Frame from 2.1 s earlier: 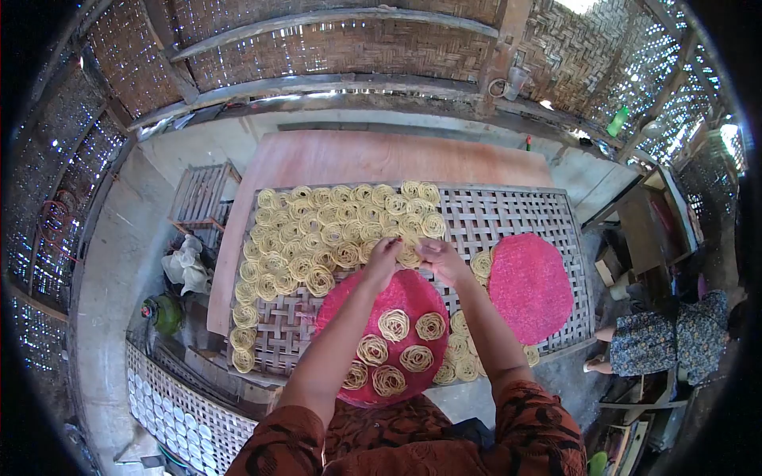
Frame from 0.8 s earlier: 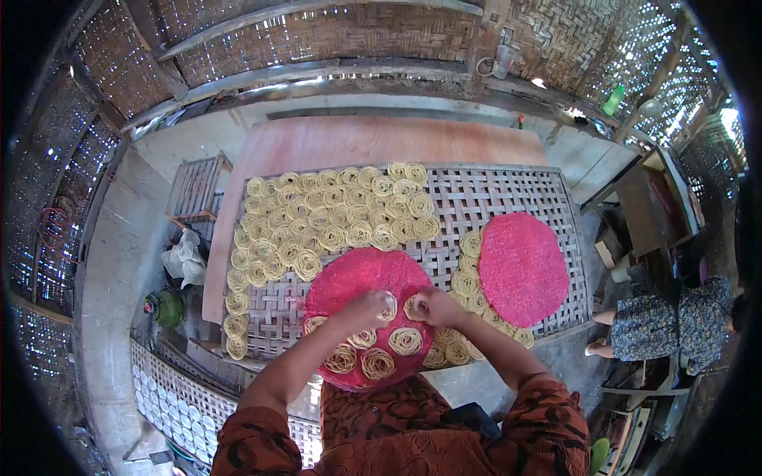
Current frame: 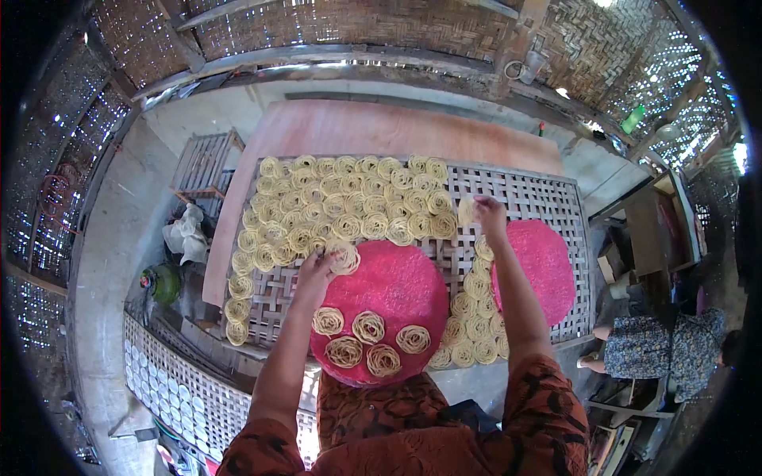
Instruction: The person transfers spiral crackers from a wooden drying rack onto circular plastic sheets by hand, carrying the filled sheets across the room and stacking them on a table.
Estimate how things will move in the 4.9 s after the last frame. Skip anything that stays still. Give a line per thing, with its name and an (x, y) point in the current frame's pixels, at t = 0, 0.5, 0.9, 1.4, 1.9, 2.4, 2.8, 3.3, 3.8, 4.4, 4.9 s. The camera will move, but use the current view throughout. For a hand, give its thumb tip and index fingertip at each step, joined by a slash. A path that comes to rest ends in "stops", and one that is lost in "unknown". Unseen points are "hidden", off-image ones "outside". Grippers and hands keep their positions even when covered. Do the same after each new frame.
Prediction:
yellow spiral cracker: (343, 257) (378, 248) (476, 206) (451, 196) (441, 202) (441, 219) (437, 213) (400, 265) (398, 297) (393, 305) (393, 305)
yellow spiral cracker: (467, 212) (452, 187) (452, 187) (452, 187) (452, 187) (452, 187) (452, 187) (452, 187) (452, 187) (452, 187) (349, 291)
left hand: (329, 254)/(332, 248) (358, 244)/(364, 239) (360, 270)/(363, 260) (310, 304)/(310, 293) (336, 300)/(339, 289) (326, 315)/(326, 304) (308, 332)/(308, 323) (314, 345)/(308, 335) (318, 345)/(310, 339) (320, 352)/(310, 345) (319, 343)/(312, 340)
right hand: (473, 206)/(474, 199) (406, 238)/(403, 228) (479, 202)/(476, 196) (461, 187)/(463, 188) (457, 201)/(456, 197) (458, 216)/(461, 212) (445, 217)/(447, 214) (417, 282)/(416, 276) (399, 315)/(390, 304) (400, 271)/(404, 262) (349, 289)/(350, 281)

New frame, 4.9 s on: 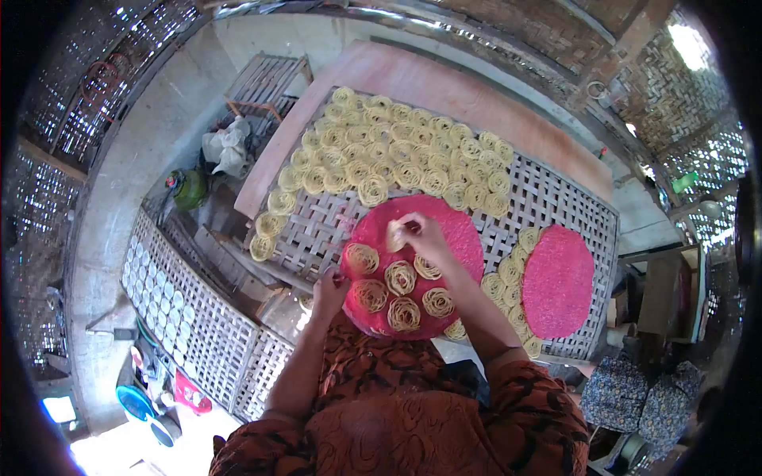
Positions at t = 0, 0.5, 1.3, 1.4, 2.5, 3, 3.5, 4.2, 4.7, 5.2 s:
yellow spiral cracker: (456, 196) (456, 196) (451, 186) (451, 185) (452, 238) stops
yellow spiral cracker: (472, 149) (471, 143) (424, 218) stops
yellow spiral cracker: hidden hidden hidden hidden (453, 195) (460, 263) stops
yellow spiral cracker: hidden hidden hidden hidden hidden hidden (498, 181) (448, 177) (391, 220) (391, 220)
right hand: (400, 233)/(402, 225) (480, 149)/(475, 140) (434, 198)/(438, 190) (443, 180)/(450, 171) (464, 198)/(463, 196) (452, 243)/(454, 235) (494, 182)/(494, 180) (451, 171)/(448, 163) (465, 261)/(472, 254) (469, 269)/(473, 265)

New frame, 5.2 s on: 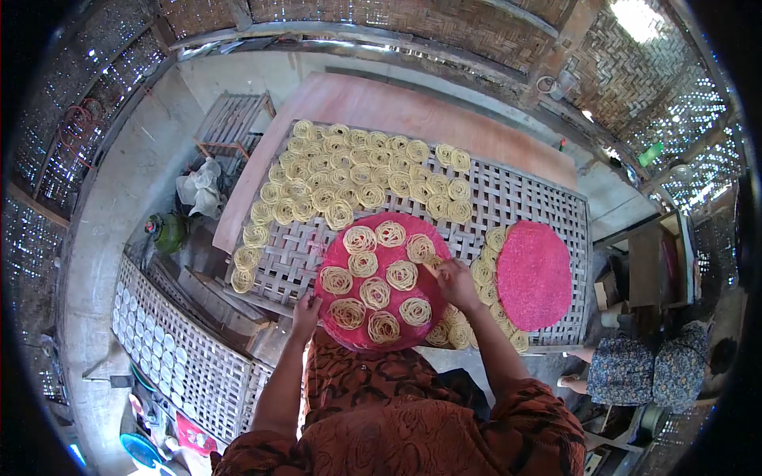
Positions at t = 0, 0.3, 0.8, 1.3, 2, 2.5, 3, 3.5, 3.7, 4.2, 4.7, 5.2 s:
red round plastic sheet: (383, 281) (383, 281) (383, 281) (383, 281) (383, 281) (384, 283) (425, 255) (448, 239) (414, 264) (383, 283) stops
yellow spiral cracker: (420, 249) (420, 249) (420, 249) (420, 249) (420, 249) (420, 249) (454, 215) (486, 188) (452, 221) (419, 252) stops
yellow spiral cracker: (401, 275) (401, 275) (401, 275) (401, 275) (401, 275) (402, 276) (426, 262) (456, 242) (425, 263) (401, 279) stops
yellow spiral cracker: (391, 233) (391, 233) (391, 233) (391, 233) (391, 233) (390, 234) (413, 202) (440, 173) (413, 208) (388, 238) stops
yellow spiral cracker: (432, 268) (432, 282) (435, 276) (435, 276) (435, 276) (433, 283) (463, 274) (498, 260) (462, 279) (429, 291) stops
yellow spiral cracker: (360, 239) (360, 239) (360, 239) (360, 239) (360, 239) (358, 241) (375, 210) (396, 180) (374, 212) (357, 243) stops
yellow spiral cracker: (460, 189) (460, 189) (458, 189) (418, 209) (384, 258) (383, 259) (400, 245) (426, 222) (403, 246) (383, 263) stops
left hand: (320, 296)/(322, 294) (319, 297)/(320, 295) (320, 298)/(319, 297) (319, 299)/(318, 295) (319, 299)/(319, 295) (323, 295)/(319, 294) (341, 272)/(332, 271) (340, 260)/(333, 257) (329, 276)/(322, 276) (319, 302)/(314, 300) (323, 291)/(315, 292) (323, 298)/(313, 296)
right hand: (439, 275)/(442, 270) (446, 269)/(445, 270) (470, 187)/(474, 182) (434, 206)/(431, 198) (408, 288)/(407, 279) (443, 250)/(447, 248) (491, 218)/(489, 211) (530, 195)/(529, 187) (488, 224)/(486, 218) (441, 254)/(447, 247) (438, 255)/(447, 251) (441, 262)/(445, 260)

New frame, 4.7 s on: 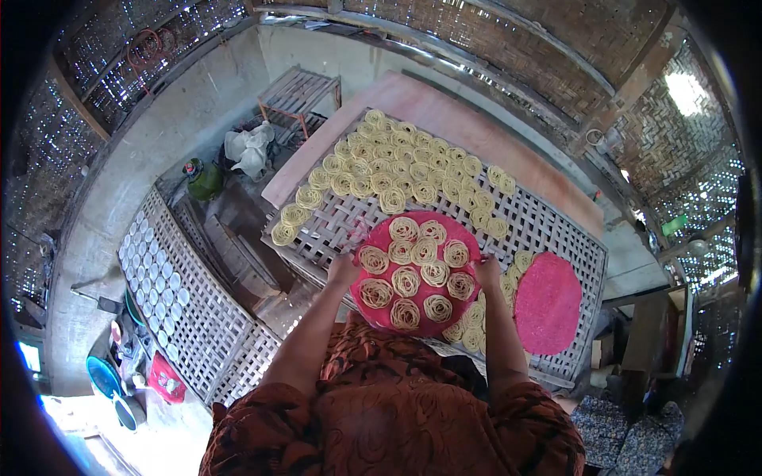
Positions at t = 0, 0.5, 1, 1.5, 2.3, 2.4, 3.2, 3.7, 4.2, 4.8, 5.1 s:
red round plastic sheet: (417, 273) (416, 273) (417, 274) (443, 274) (503, 252) (500, 251) (411, 272) (361, 326) outside hidden hidden
yellow spiral cracker: (456, 253) (456, 253) (455, 255) (454, 252) (518, 221) (514, 222) (446, 244) (372, 291) outside hidden hidden
yellow spiral cracker: (435, 273) (434, 273) (435, 272) (435, 277) (500, 254) (498, 253) (429, 267) (365, 327) outside hidden hidden
yellow spiral cracker: (401, 251) (402, 251) (402, 251) hidden hidden hidden (397, 251) (353, 288) outside hidden hidden
yellow spiral cracker: (432, 232) (432, 232) (432, 233) (432, 237) (485, 203) (484, 204) (419, 228) (345, 279) outside hidden hidden
yellow spiral cracker: (460, 286) (459, 285) (460, 287) (457, 284) (528, 260) (525, 259) (453, 276) (388, 334) outside hidden hidden
yellow spiral cracker: (404, 230) (403, 230) (403, 229) hidden hidden hidden (394, 228) (342, 268) outside hidden hidden
yellow spiral cracker: (424, 252) (424, 252) (424, 252) hidden hidden hidden (418, 246) (361, 293) outside hidden hidden
left hand: (362, 263)/(353, 262) (361, 270)/(350, 266) (365, 265)/(356, 257) (416, 253)/(416, 242) (462, 219)/(467, 212) (457, 216)/(461, 208) (360, 305)/(358, 308) (329, 343)/(329, 334) outside unknown
right hand: (472, 259)/(480, 258) (474, 266)/(477, 265) (474, 269)/(477, 268) (478, 258)/(476, 259) (547, 226)/(545, 227) (545, 225)/(543, 225) (468, 253)/(474, 251) (426, 270)/(430, 266) (197, 469)/(197, 466) unknown

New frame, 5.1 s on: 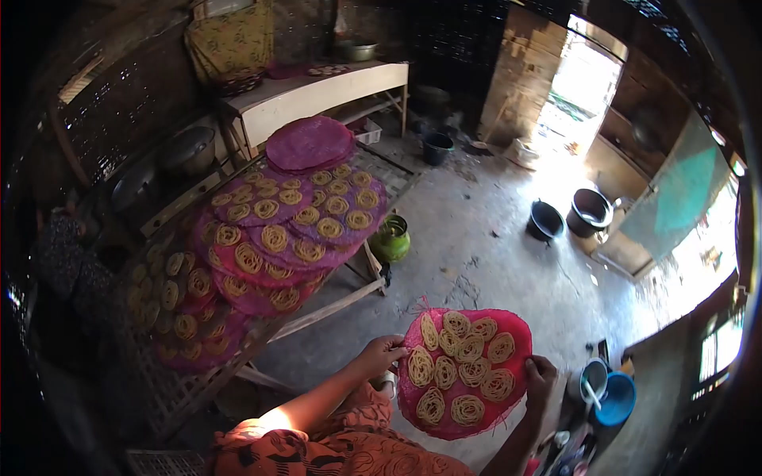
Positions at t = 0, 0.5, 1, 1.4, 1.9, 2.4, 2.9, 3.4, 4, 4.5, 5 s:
red round plastic sheet: (463, 371) (504, 221) (487, 151) (442, 107) (399, 83) (335, 71) (289, 88) stops
yellow spiral cracker: (501, 347) (515, 164) (490, 102) (443, 64) (408, 44) (347, 41) (302, 57) (345, 18) hidden hidden hidden
yellow spiral cracker: (474, 371) (507, 181) (489, 112) (444, 70) (409, 48) (350, 45) (301, 61) (346, 19) hidden hidden hidden
yellow spiral cracker: (451, 340) (444, 196) (435, 127) (430, 97) (392, 73) (330, 61) (282, 78) hidden hidden hidden hidden
yellow spiral cracker: (483, 328) (505, 157) (484, 99) (438, 62) (404, 43) (344, 40) (296, 56) (344, 18) hidden hidden hidden
yellow spiral cracker: (497, 384) (522, 185) (499, 112) (451, 70) (414, 48) (354, 44) (308, 61) (346, 19) hidden hidden hidden
yellow spiral cracker: (456, 322) (490, 188) (471, 131) (427, 92) (389, 69) (328, 58) (280, 75) hidden hidden hidden hidden
yellow spiral cracker: (470, 347) (503, 202) (483, 137) (437, 95) (398, 71) (335, 60) (289, 76) hidden hidden hidden hidden
left hand: (408, 351)/(413, 348) (468, 203)/(469, 203) (462, 142)/(462, 145) (420, 104)/(420, 107) (382, 78)/(383, 80) (320, 65)/(321, 65) (273, 85)/(269, 87) (367, 25)/(361, 21) (436, 34)/(434, 29) (493, 45)/(497, 42) (515, 84)/(518, 88)
right hand: (530, 363)/(528, 360) (545, 212)/(543, 212) (509, 134)/(508, 135) (460, 92)/(458, 93) (414, 69)/(412, 69) (344, 53)/(342, 54) (307, 74)/(306, 75) (343, 76)/(341, 78) (381, 86)/(380, 88) (453, 115)/(453, 117) (449, 131)/(449, 135)

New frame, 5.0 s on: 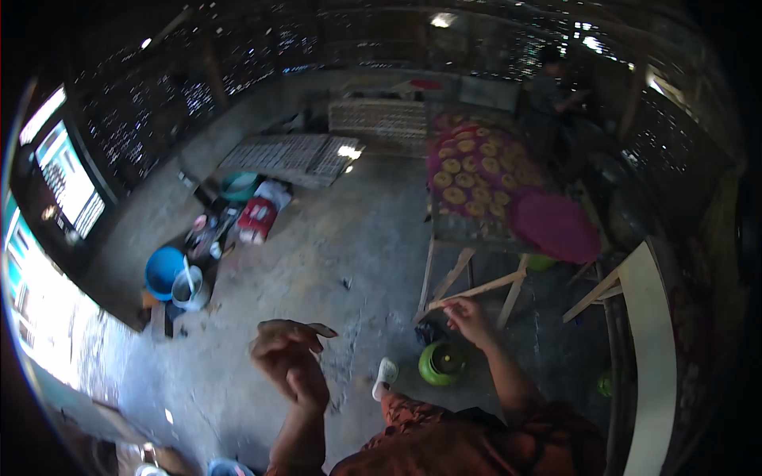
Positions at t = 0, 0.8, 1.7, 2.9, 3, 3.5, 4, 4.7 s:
magenta round plastic sheet: (514, 165) (514, 165) (506, 125) (474, 172) (472, 161) (438, 94) (400, 77) (386, 72)
left hand: (297, 376)/(286, 338) (312, 257)/(308, 260) (446, 140)/(448, 141) (467, 149)/(467, 151) (468, 140)/(468, 142) (419, 81)/(419, 82) (380, 73)/(380, 73) (371, 72)/(371, 72)
right hand: (448, 309)/(443, 307) (488, 170)/(485, 167) (499, 106)/(499, 107) (472, 184)/(474, 185) (479, 167)/(483, 169) (454, 82)/(457, 83) (415, 62)/(415, 62) (399, 63)/(399, 64)

